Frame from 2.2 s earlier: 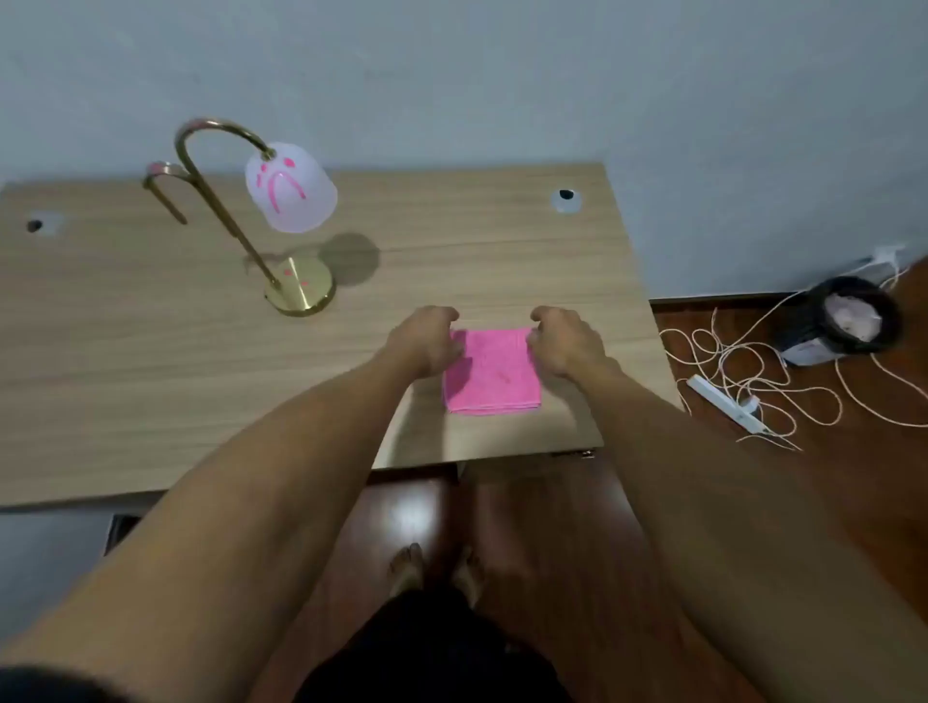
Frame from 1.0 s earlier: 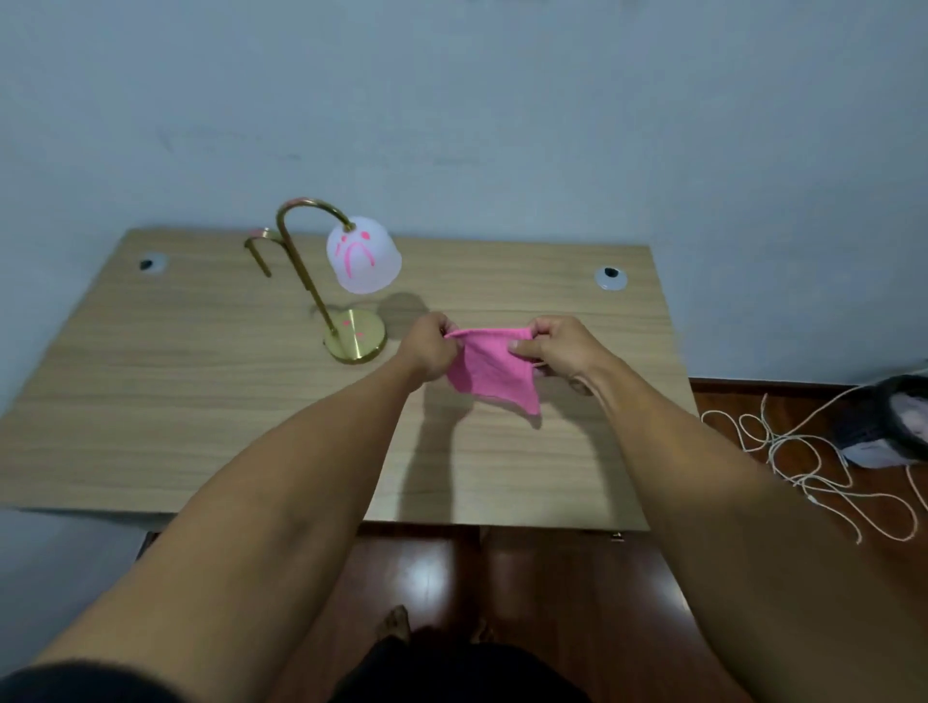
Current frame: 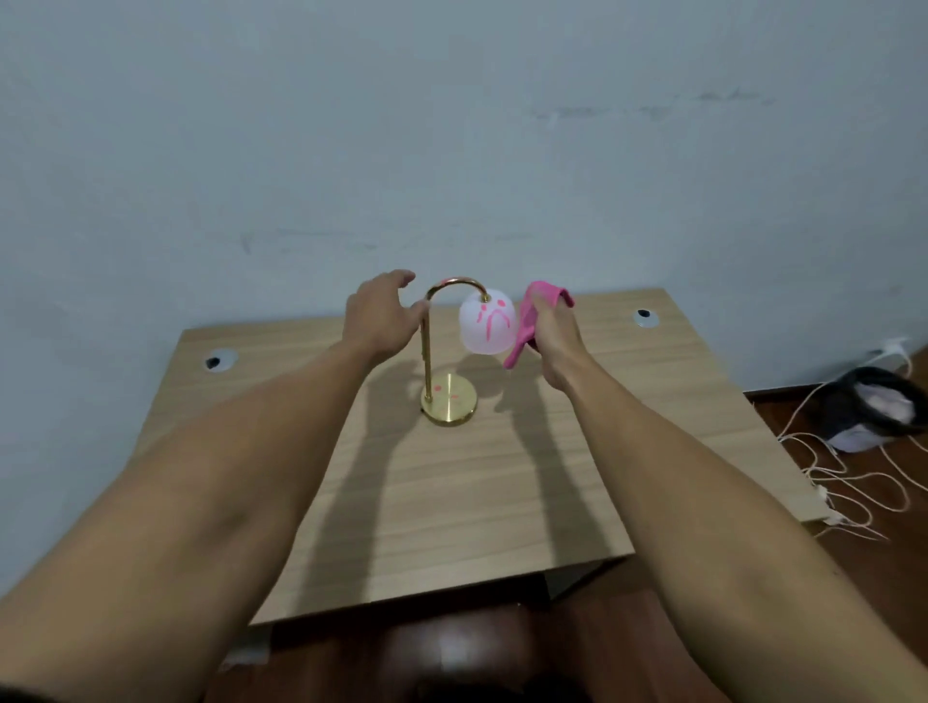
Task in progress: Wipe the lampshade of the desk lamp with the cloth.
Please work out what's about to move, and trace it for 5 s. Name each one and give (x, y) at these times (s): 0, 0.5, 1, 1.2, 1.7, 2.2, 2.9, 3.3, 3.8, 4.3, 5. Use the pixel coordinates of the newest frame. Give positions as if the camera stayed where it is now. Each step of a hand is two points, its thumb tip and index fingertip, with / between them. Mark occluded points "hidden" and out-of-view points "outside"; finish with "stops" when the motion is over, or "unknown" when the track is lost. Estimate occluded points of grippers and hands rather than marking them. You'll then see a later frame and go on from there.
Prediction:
pink cloth: (534, 316) (498, 294) (502, 294) (489, 315) (478, 313) (477, 320) (477, 317) (477, 318) (483, 330) (541, 400) (488, 308)
left hand: (426, 303)/(409, 279) (430, 303)/(432, 310) stops
right hand: (536, 302)/(525, 312) (478, 319)/(500, 288) (479, 324)/(499, 292) (461, 370)/(485, 326) (467, 357)/(470, 310) (476, 370)/(470, 324) (475, 357)/(468, 315) (476, 359)/(465, 316) (493, 377)/(471, 339) (571, 371)/(552, 373) (468, 357)/(469, 317)

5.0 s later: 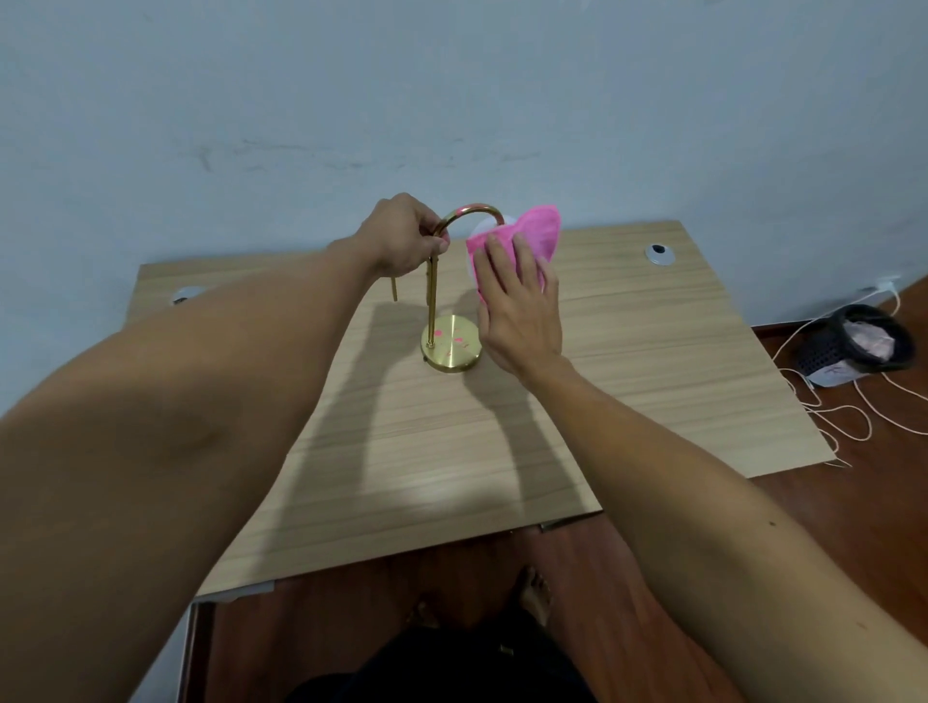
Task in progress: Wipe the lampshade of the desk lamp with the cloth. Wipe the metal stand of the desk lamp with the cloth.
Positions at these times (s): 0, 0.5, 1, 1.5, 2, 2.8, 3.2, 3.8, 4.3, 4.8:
pink cloth: (515, 246) (512, 241) (512, 251) (504, 248) (518, 256) (549, 254) (507, 263) (559, 266) (495, 218) (502, 220)
right hand: (487, 303)/(488, 256) (495, 288)/(487, 244) (519, 292)/(505, 249) (512, 283)/(495, 248) (524, 315)/(487, 277) (572, 257)/(558, 239) (494, 331)/(482, 286) (588, 245)/(567, 232) (467, 238)/(451, 207) (482, 230)/(462, 202)

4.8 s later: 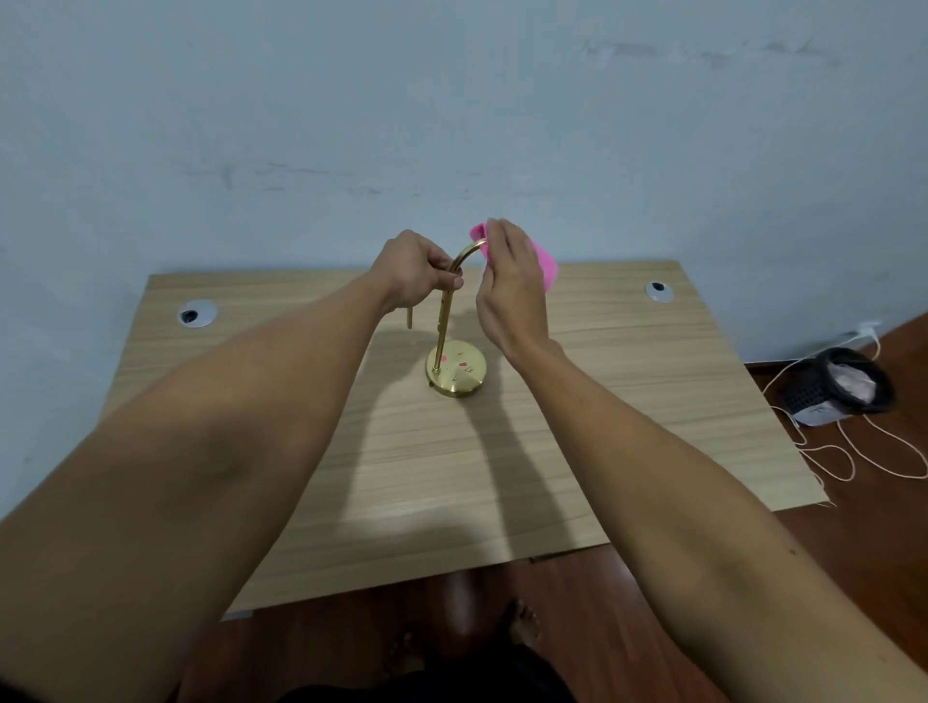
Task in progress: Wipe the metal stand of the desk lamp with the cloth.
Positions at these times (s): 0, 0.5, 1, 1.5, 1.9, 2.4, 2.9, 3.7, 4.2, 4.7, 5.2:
pink cloth: (522, 257) (490, 269) (483, 243) (472, 254) (483, 285) (470, 254) (469, 267) (460, 287) (521, 269) (482, 240) (475, 257)
left hand: (459, 285)/(449, 282) (452, 290)/(439, 286) (449, 288)/(447, 286) (451, 291)/(453, 286) (456, 315)/(433, 269) (422, 320)/(419, 317) stops
right hand: (502, 265)/(484, 237) (504, 246)/(503, 226) (480, 272)/(470, 234) (477, 287)/(457, 256) (519, 264)/(512, 231) (480, 287)/(452, 267) (479, 280)/(456, 259) (467, 289)/(449, 276) (558, 257)/(555, 232) (479, 285)/(461, 251) (464, 302)/(443, 284)

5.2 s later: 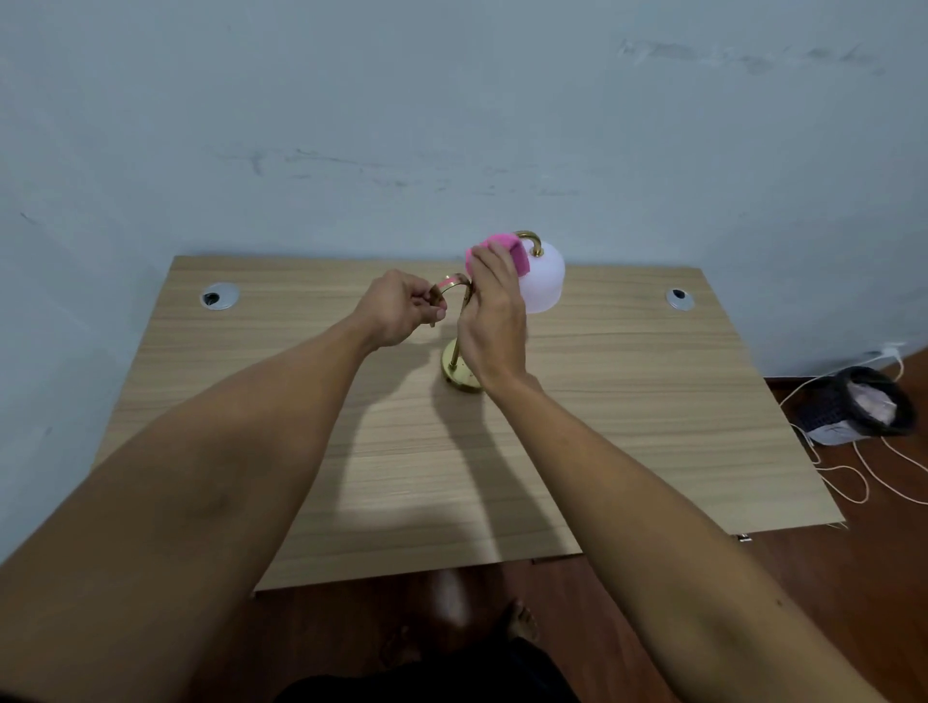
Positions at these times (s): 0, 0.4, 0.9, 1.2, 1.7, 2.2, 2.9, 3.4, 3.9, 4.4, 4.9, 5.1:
pink cloth: (500, 252) (538, 267) (482, 313) (476, 249) (472, 272) (476, 294) (477, 308) (466, 336) (438, 310) (481, 288) (447, 270) (449, 277)
right hand: (487, 297)/(467, 278) (580, 266)/(574, 240) (513, 297)/(495, 275) (456, 286)/(448, 248) (468, 312)/(428, 269) (495, 283)/(475, 258) (495, 307)/(479, 279) (492, 322)/(465, 304) (457, 314)/(460, 287) (504, 286)/(485, 278) (468, 308)/(446, 280) (471, 315)/(445, 284)

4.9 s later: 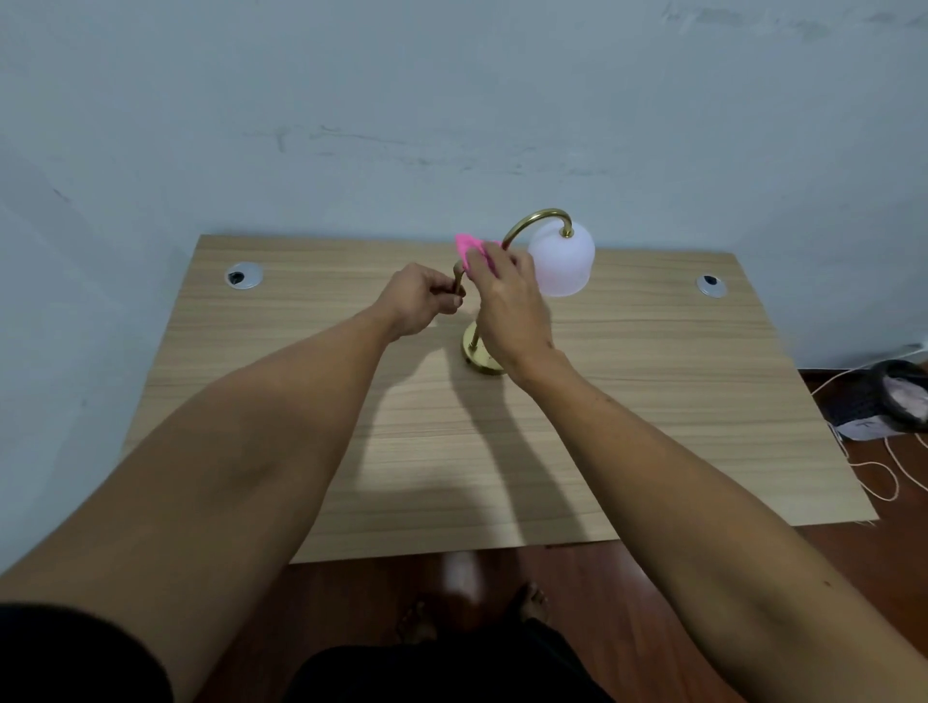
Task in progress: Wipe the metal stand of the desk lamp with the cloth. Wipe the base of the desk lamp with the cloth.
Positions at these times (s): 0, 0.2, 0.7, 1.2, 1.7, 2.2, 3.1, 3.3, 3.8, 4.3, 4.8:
pink cloth: (476, 251) (477, 259) (501, 301) (512, 339) (553, 370) (573, 295) (505, 327) (514, 326) (514, 336) (527, 344) (523, 346)
left hand: (452, 307)/(459, 304) (451, 308)/(457, 305) (454, 309)/(456, 303) (457, 307)/(460, 302) (472, 329)/(460, 327) (487, 334)/(472, 326) (478, 337)/(480, 325) stops
right hand: (497, 291)/(474, 262) (498, 298)/(472, 266) (525, 297)/(512, 277) (544, 318)/(518, 298) (587, 360)/(574, 345) (559, 294)/(551, 299) (493, 363)/(483, 331) (502, 360)/(498, 323) (502, 372)/(487, 341) (512, 372)/(498, 341) (502, 373)/(492, 340)

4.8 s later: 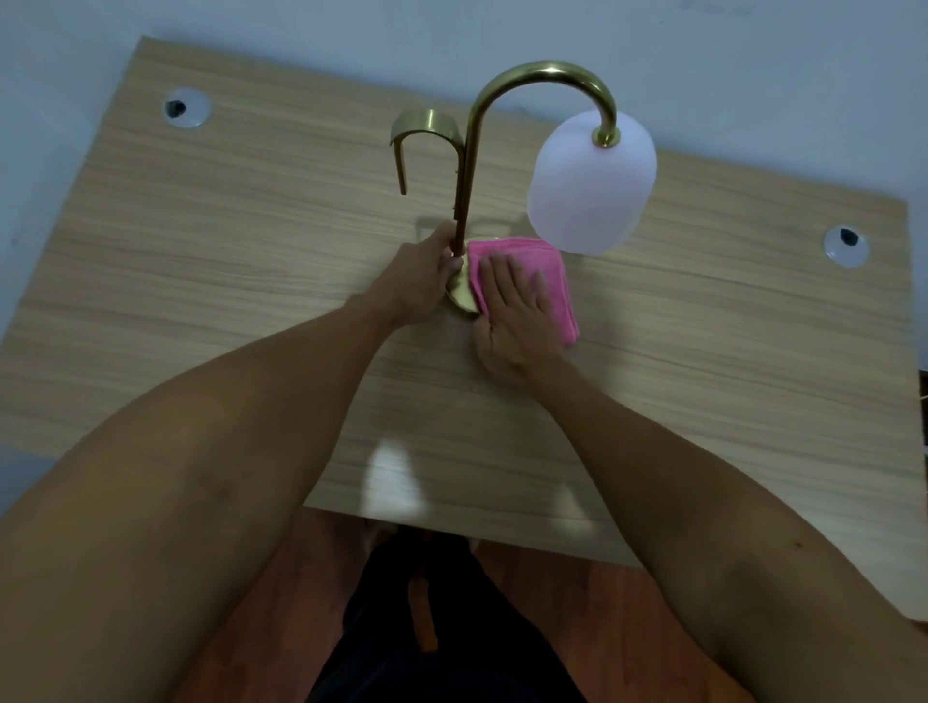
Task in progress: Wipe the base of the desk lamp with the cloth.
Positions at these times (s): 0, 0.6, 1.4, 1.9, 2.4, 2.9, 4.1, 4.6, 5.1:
pink cloth: (523, 284) (525, 296) (532, 275) (519, 280) (501, 297) (513, 278) (528, 285) (503, 325) (506, 291)
left hand: (459, 256)/(464, 246) (459, 256)/(463, 246) (456, 259)/(461, 248) (462, 259)/(470, 241) (460, 259)/(463, 250) (459, 259)/(465, 247) (456, 264)/(465, 243) (461, 258)/(461, 253) (464, 228)/(466, 227)
right hand: (483, 316)/(486, 266) (502, 344)/(488, 301) (502, 306)/(503, 255) (479, 311)/(482, 263) (498, 352)/(482, 309) (508, 314)/(498, 278) (494, 309)/(502, 261) (502, 324)/(474, 297) (479, 303)/(484, 284)

